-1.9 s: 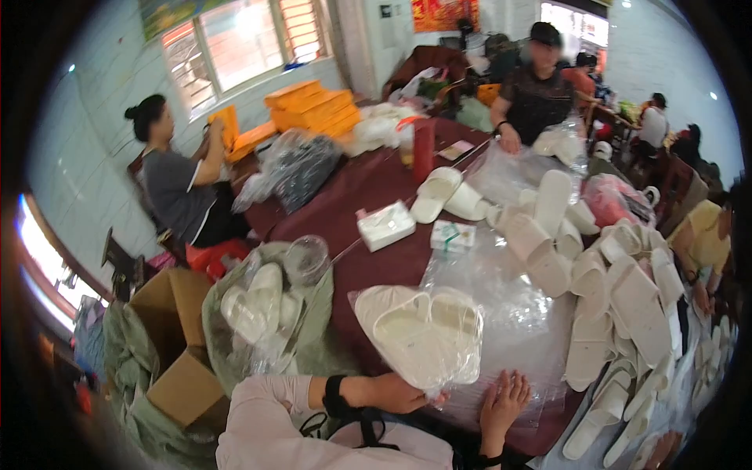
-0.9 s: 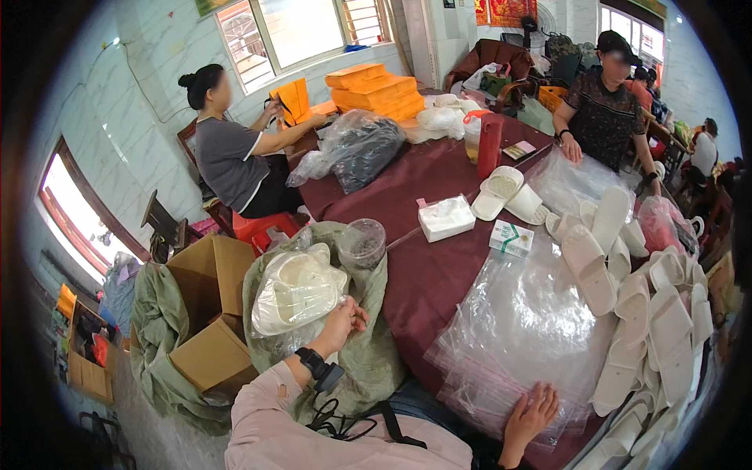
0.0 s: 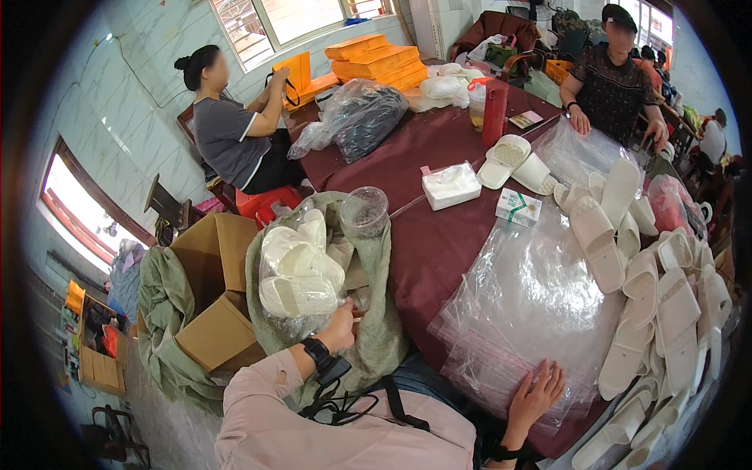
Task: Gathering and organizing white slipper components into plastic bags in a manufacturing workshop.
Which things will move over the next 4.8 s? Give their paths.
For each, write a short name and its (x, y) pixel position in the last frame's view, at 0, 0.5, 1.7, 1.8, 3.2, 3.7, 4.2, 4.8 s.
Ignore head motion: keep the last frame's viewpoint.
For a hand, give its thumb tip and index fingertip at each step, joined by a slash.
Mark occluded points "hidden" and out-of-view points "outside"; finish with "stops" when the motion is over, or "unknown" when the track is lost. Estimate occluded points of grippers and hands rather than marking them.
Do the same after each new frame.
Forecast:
bagged pair of white slippers: (301, 282) (313, 302) (322, 332) stops
clear plastic tub: (364, 211) (364, 211) (358, 220) (359, 218) (369, 192) (382, 190) (366, 191) (374, 195)
left hand: (349, 299)/(361, 308) (379, 333)/(384, 340) (342, 225)/(338, 227) (345, 223)/(339, 224) (349, 195)/(362, 193) (359, 185)/(366, 192) (345, 190)/(355, 192) (351, 190)/(357, 199)

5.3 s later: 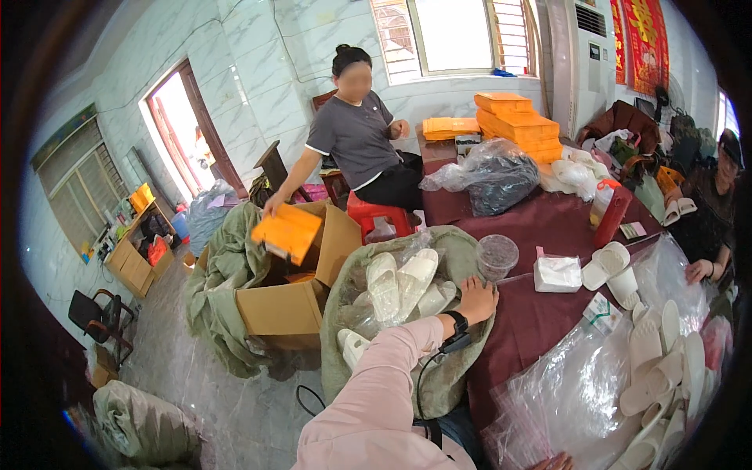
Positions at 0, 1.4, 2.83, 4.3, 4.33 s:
left hand: (496, 293)/(487, 282) (504, 269)/(477, 238) (492, 273)/(484, 250) (479, 250)/(478, 254) (478, 249)/(478, 255)
right hand: (552, 457)/(567, 454) (540, 465)/(559, 457) stops

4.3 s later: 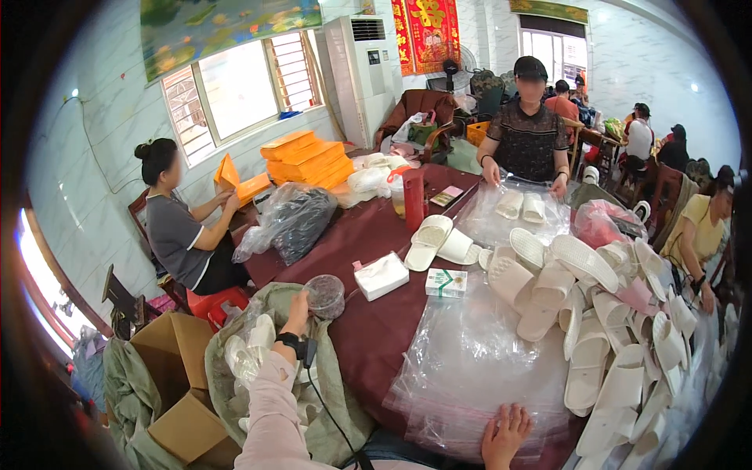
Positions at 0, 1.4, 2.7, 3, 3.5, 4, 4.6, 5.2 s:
pair of white slippers: (617, 405) (617, 405) (617, 405) (617, 405) (617, 405) (617, 405) (614, 404) (588, 372)
left hand: (305, 290)/(310, 293) (481, 430)/(494, 401) (481, 431)/(495, 400) (479, 431)/(491, 399) (480, 426)/(493, 404) stops
right hand: (495, 422)/(507, 405) (482, 420)/(495, 408) (483, 418)/(498, 405) (487, 420)/(500, 404) (607, 405)/(626, 405) (539, 382)/(554, 367) (613, 397)/(628, 403) (593, 401)/(620, 375)

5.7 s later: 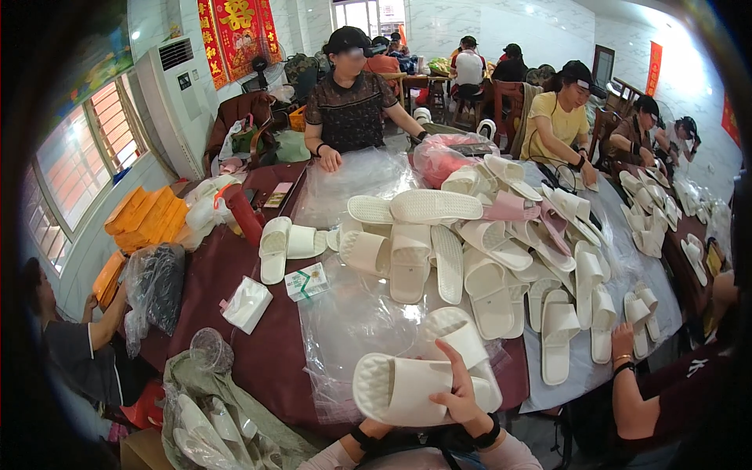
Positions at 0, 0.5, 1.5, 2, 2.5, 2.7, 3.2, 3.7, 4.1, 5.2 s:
pair of white slippers: (430, 374) (458, 359) (451, 365) (444, 358) (443, 393) (449, 396) (440, 407) (435, 409) (427, 405) (424, 394)
clear plastic bag: (364, 335) (364, 335) (364, 335) (364, 335) (364, 335) (364, 335) (364, 335) (386, 339) (388, 339) (382, 335)
left hand: (414, 396)/(413, 366) (431, 393)/(427, 368) (427, 400)/(428, 372) (433, 394)/(433, 366) (388, 379)/(393, 368) (373, 380)/(374, 364) (370, 381)/(373, 361) (365, 364)/(364, 359) (368, 361)/(366, 354) (372, 369)/(372, 347)
right hand: (431, 398)/(440, 342) (508, 370)/(528, 318) (439, 370)/(462, 348) (452, 367)/(448, 347) (464, 400)/(461, 381) (469, 392)/(460, 385) (447, 402)/(440, 399) (440, 405)/(435, 402) (440, 402)/(433, 395) (439, 392)/(420, 386)

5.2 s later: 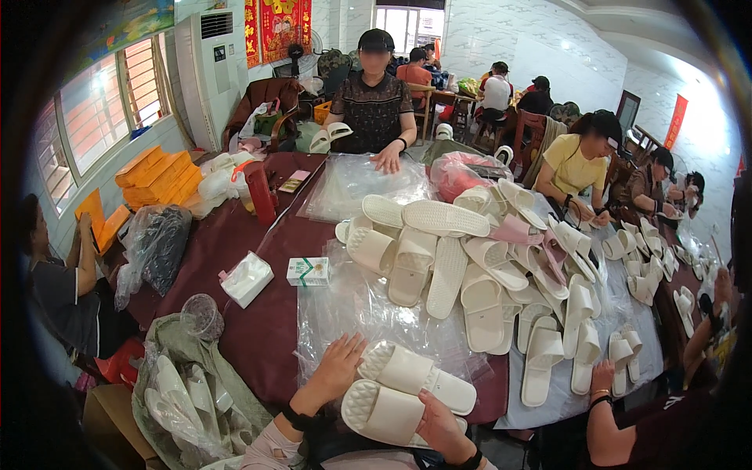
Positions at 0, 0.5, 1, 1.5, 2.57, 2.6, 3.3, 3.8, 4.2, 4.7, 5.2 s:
pair of white slippers: (407, 395) (418, 392) (422, 376) (412, 374) (423, 375) (423, 374) (435, 370) (414, 365) (405, 362) (404, 366) (402, 390)
clear plastic bag: (376, 331) (382, 336) (389, 337) (382, 334) (423, 328) (423, 327) (425, 328) (423, 338) (421, 346) (419, 351) (449, 390)
left hand: (360, 362)/(365, 341) (379, 367)/(383, 341) (389, 381)/(396, 357) (396, 391)/(401, 364) (345, 359)/(395, 358) (347, 359)/(396, 359) (388, 377)/(404, 374) (394, 390)/(398, 375) (383, 382)/(383, 364) (362, 365)/(369, 357) (321, 351)/(335, 335)
right hand: (422, 394)/(405, 386) (417, 393)/(415, 377) (425, 377)/(418, 361) (410, 366)/(411, 354) (449, 385)/(444, 369) (449, 384)/(442, 369) (448, 369)/(423, 349) (431, 369)/(422, 351) (448, 376)/(464, 360) (455, 363)/(462, 366) (477, 380)/(492, 368)

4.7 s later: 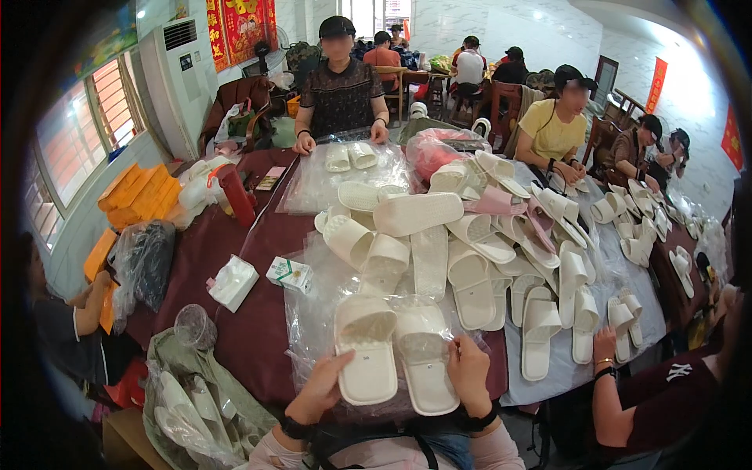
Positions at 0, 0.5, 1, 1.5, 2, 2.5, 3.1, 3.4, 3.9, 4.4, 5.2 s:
pair of white slippers: (396, 352) (392, 379) (405, 393) (390, 347) (366, 318) (356, 309) (358, 318) (357, 318) (354, 317) (351, 318) (347, 325)
clear plastic bag: (394, 341) (392, 375) (403, 398) (390, 353) (366, 329) (358, 322) (357, 331) (359, 329) (356, 328) (354, 329) (348, 332)
left hand: (353, 356)/(360, 346) (305, 348)/(319, 329) (285, 388)/(318, 353) (282, 311)/(290, 270) (389, 378)/(404, 370) (390, 363)/(401, 359) (391, 385)/(411, 404) (367, 357)/(408, 367) (369, 353)/(405, 355) (378, 353)/(409, 361) (366, 349)/(393, 358)
right hand: (449, 344)/(456, 346) (469, 361)/(484, 347) (512, 365)/(529, 353) (496, 303)/(517, 288) (444, 330)/(439, 326) (393, 391)/(404, 353) (410, 363)/(410, 357) (417, 361)/(410, 356) (412, 373)/(409, 363) (406, 393)/(408, 371) (347, 466)/(327, 451)

